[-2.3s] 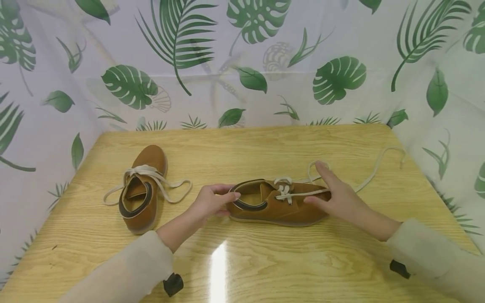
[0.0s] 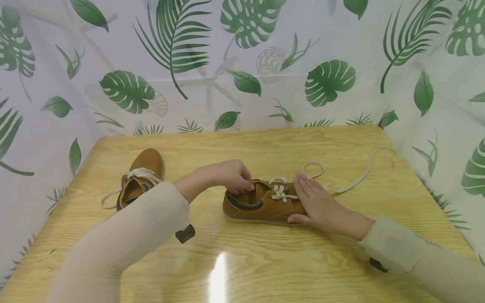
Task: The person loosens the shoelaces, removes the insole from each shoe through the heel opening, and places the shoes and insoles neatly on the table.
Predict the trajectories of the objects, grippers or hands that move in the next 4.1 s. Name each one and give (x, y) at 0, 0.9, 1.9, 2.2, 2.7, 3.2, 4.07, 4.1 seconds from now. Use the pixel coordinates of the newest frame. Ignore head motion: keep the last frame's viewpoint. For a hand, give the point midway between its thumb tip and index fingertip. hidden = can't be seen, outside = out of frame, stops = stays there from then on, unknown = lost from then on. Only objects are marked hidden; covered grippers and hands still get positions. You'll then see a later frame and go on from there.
left hand: (259, 185) (257, 191) stops

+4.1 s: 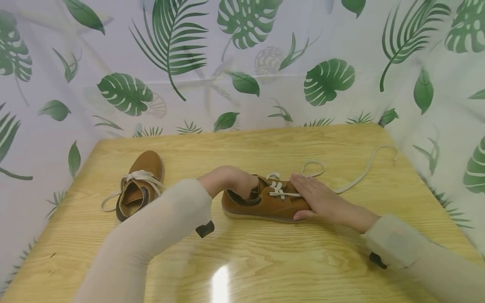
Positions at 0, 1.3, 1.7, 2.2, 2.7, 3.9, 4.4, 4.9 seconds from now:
tan insole: hidden (248, 190) (242, 188) (243, 189) (246, 189) (242, 189) (239, 190) (232, 189)
left hand: (254, 191) (251, 184) (239, 180) (243, 185) (242, 188) (235, 185) (229, 186) (219, 186)

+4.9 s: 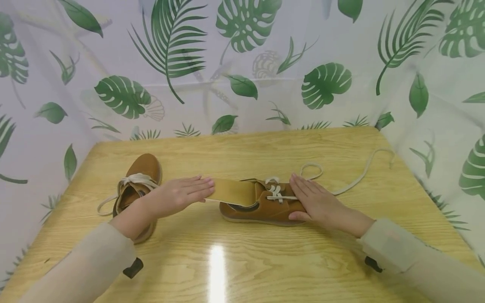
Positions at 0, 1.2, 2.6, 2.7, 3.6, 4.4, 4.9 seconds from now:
tan insole: (230, 192) (206, 192) (189, 225) (183, 238) (163, 256) stops
left hand: (218, 188) (190, 188) (158, 221) (157, 229) (139, 269) (161, 265) (184, 234)

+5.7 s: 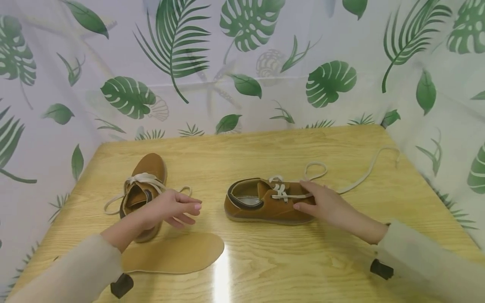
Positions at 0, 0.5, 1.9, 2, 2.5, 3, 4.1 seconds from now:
brown shoe with untied laces: (274, 202) (274, 202) (275, 197) (274, 196) (274, 196) (277, 195) (294, 188)
left hand: (211, 200) (219, 181) (253, 180) (253, 181) (257, 189) (263, 191) (286, 184)
right hand: (299, 189) (301, 189) (292, 201) (293, 200) (292, 196) (292, 196) (307, 186)

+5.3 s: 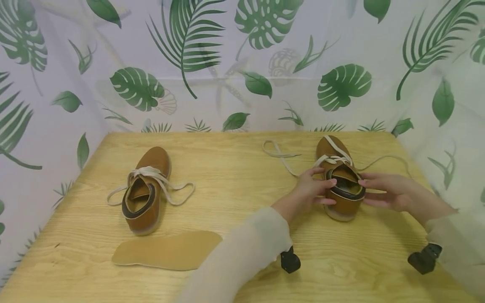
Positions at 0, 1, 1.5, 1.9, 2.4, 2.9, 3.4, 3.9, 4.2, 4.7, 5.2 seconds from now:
brown shoe with untied laces: (339, 177) (370, 175) stops
left hand: (332, 172) (364, 173) (364, 176) (351, 176) (326, 172) (294, 172) (268, 171) (243, 168) (224, 168) (191, 168) (150, 171)

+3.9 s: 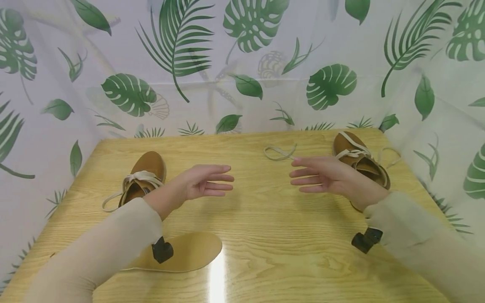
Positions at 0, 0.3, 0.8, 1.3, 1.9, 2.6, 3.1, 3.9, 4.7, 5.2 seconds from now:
left hand: (237, 168) (218, 169) (186, 170) (145, 175) (109, 192) (115, 204) (125, 209) (135, 203) (139, 203) (150, 200)
right hand: (297, 161) (282, 162) (255, 161) (224, 167) (185, 173) (179, 188) (182, 190) (167, 195) (166, 192) (172, 191)

